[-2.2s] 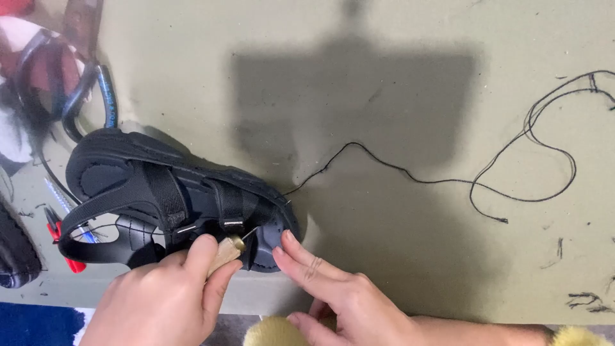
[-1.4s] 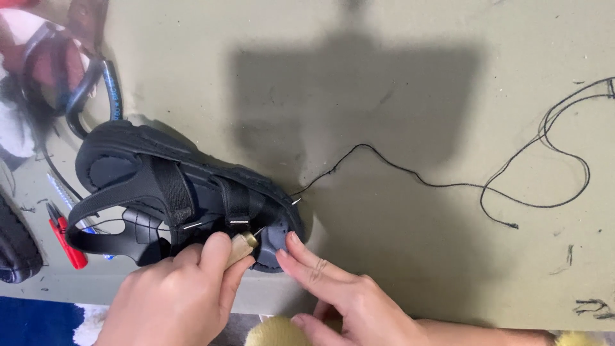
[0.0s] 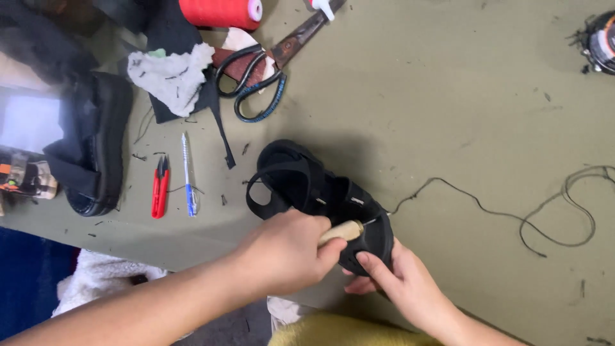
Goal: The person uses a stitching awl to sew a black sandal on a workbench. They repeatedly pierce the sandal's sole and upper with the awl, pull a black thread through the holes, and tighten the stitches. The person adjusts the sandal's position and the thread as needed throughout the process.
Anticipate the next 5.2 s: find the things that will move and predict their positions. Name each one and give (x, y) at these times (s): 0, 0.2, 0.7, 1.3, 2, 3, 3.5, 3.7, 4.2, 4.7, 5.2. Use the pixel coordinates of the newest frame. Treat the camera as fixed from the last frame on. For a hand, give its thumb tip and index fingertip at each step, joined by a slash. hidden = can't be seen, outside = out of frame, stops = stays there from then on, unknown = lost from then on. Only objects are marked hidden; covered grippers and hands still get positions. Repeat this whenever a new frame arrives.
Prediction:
black strappy sandal: (322, 197) (322, 197) (324, 196) (341, 138) (340, 133) (338, 133) (336, 132) (337, 133) (339, 130) (332, 139) (325, 157)
wooden-handled stitching awl: (346, 232) (348, 227) (352, 225) (356, 183) (354, 178) (356, 179) (356, 180) (355, 180) (358, 176) (363, 174) (378, 184)
long black thread: (500, 213) (500, 213) (500, 213) (500, 213) (480, 165) (474, 117) (433, 127) (431, 135) (439, 138) (504, 198) (517, 169)
left hand: (337, 240)/(309, 257) (340, 239)/(310, 251) (345, 239)/(320, 244) (345, 205)/(337, 191) (346, 198)/(340, 188) (341, 198)/(339, 189) (344, 201)/(339, 190) (343, 201)/(338, 190) (342, 193)/(342, 181) (347, 195)/(346, 182) (375, 211)/(377, 217)
right hand: (362, 253)/(357, 253) (364, 254)/(359, 254) (365, 251)/(357, 250) (393, 223)/(397, 190) (485, 174)/(478, 186) (463, 123)/(469, 126) (422, 136)/(424, 132) (412, 146)/(419, 139) (423, 157)/(423, 149) (397, 169)/(420, 148) (439, 114)/(433, 158)

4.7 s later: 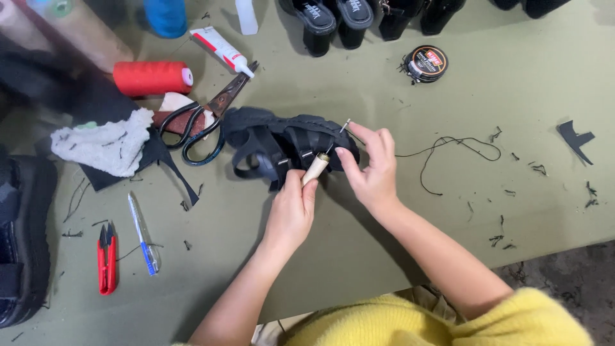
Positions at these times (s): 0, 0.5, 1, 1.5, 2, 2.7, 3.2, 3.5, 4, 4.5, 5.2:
black strappy sandal: (290, 142) (290, 158) (291, 146) (293, 139) (293, 142) (289, 148) stops
wooden-handled stitching awl: (318, 165) (331, 167) (327, 153) (322, 144) (321, 152) (315, 164) (318, 170) (312, 170) (314, 170) (309, 173) (307, 182)
long black thread: (408, 155) (414, 138) (415, 138) (417, 138) (413, 138) (416, 138) (416, 139) (422, 138) (421, 138) (418, 136) (414, 140)
left hand: (312, 182)/(307, 179) (336, 186)/(339, 195) (319, 166)/(330, 179) (311, 158)/(323, 172) (324, 174)/(312, 177) (322, 188)/(306, 188) (304, 188)/(323, 197) (316, 194)/(302, 194) (307, 189)/(317, 200) (313, 199)/(297, 198) (308, 205)/(304, 205)
right hand: (342, 147)/(351, 127) (353, 109)/(360, 139) (356, 96)/(357, 119) (339, 122)/(345, 101) (338, 125)/(342, 110) (333, 129)/(337, 114) (333, 133)/(337, 115) (331, 132)/(338, 114) (333, 132)/(339, 108) (339, 131)/(337, 112) (331, 136)/(341, 132)

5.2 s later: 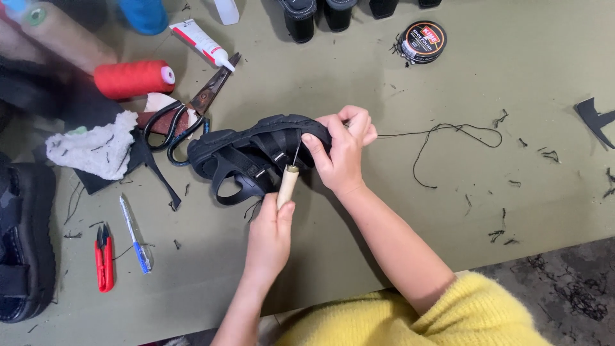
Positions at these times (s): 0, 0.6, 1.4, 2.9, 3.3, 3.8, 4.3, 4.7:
black strappy sandal: (258, 154) (262, 152) (265, 155) (259, 154) (268, 143) (272, 149) stops
wooden-handled stitching awl: (288, 180) (288, 179) (286, 185) (293, 208) (289, 223) (283, 203) (290, 215) (285, 208)
long black thread: (392, 135) (402, 133) (402, 133) (402, 133) (402, 133) (402, 133) (405, 135) (398, 135)
left hand: (288, 204)/(286, 203) (294, 204)/(281, 205) (295, 210)/(280, 212) (285, 229)/(305, 242) (286, 248)/(299, 258) (283, 229)/(281, 237) (290, 239)/(290, 253) (291, 232)/(281, 241)
right hand: (302, 134)/(316, 128) (304, 133)/(299, 127) (302, 137)/(301, 115) (305, 128)/(326, 92) (316, 130)/(329, 106) (338, 126)/(327, 118) (305, 154)/(303, 140) (304, 153)/(307, 154)

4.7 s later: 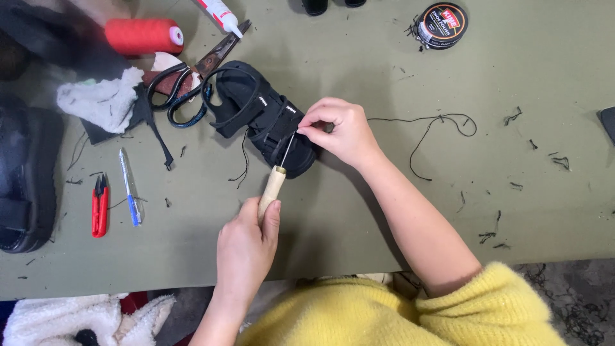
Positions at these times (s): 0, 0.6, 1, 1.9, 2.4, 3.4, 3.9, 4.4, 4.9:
wooden-handled stitching awl: (274, 182) (263, 185) (282, 190) (270, 179) (275, 185) (283, 180) (287, 187) (276, 174) (290, 183)
left hand: (275, 206)/(266, 214) (267, 210)/(251, 225) (285, 215)/(270, 224) (275, 201)/(267, 203) (278, 208)/(271, 210) (285, 203)/(277, 202) (288, 209)/(278, 209) (282, 196)/(271, 202) (290, 208)/(281, 217)
right hand: (300, 128)/(302, 130) (301, 131)/(304, 132) (300, 130)/(302, 130) (295, 137)/(292, 130) (306, 143)/(298, 136) (312, 138)/(307, 126) (312, 137)/(317, 139) (311, 147)/(315, 145) (316, 138)/(320, 138)

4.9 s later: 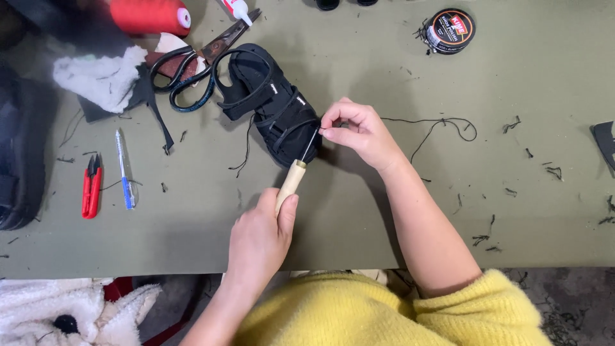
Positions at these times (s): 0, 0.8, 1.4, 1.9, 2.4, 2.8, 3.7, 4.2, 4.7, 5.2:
wooden-handled stitching awl: (293, 176) (281, 156) (275, 162) (272, 168) (96, 240) (148, 104) (266, 77) stops
long black thread: (402, 120) (396, 120) (401, 121) (403, 120) (405, 119) (405, 117) (362, 149) (374, 166) (400, 178) (417, 196)
left hand: (293, 201)/(282, 210) (282, 176)/(269, 187) (273, 182)/(263, 183) (266, 184)/(260, 182) (130, 250)/(152, 260) (187, 135)/(183, 132) (266, 94)/(256, 97) stops
right hand: (323, 132)/(327, 133) (314, 141)/(314, 136) (321, 128)/(323, 126) (321, 126)/(322, 124) (319, 130)/(321, 132) (334, 114)/(323, 101) (394, 159)/(393, 170) (450, 163)/(441, 180) (517, 195)/(504, 209) (580, 250)/(566, 261)

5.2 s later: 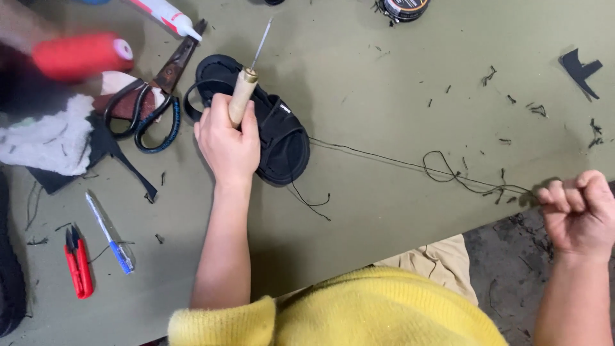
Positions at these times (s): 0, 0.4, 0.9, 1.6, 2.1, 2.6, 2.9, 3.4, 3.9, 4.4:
black strappy sandal: (259, 120) (258, 119) (239, 114) (237, 113) (239, 116) (235, 118) (239, 122) stops
wooden-handled stitching awl: (243, 86) (218, 92) (167, 126) (245, 190) (157, 215) (194, 209) (211, 202) (228, 183) (264, 185) (250, 182)
long black thread: (423, 167) (426, 166) (426, 166) (426, 166) (427, 161) (428, 164) (433, 159) (430, 163) stops
left hand: (248, 106)/(237, 114) (235, 106)/(229, 122) (196, 133)/(195, 138) (283, 198)/(279, 190) (211, 198)/(210, 196) (225, 194)/(196, 180) (249, 182)/(207, 156) (258, 184)/(249, 178) (287, 199)/(287, 183) (277, 187)/(282, 173)
right hand: (592, 176)/(582, 190) (523, 145)/(516, 129) (263, 153)/(267, 109) (269, 148)/(269, 116) (273, 148)/(273, 112) (272, 153)/(272, 115) (277, 152)/(273, 110) (280, 149)/(276, 111) (286, 144)/(279, 110) (287, 142)/(278, 110)

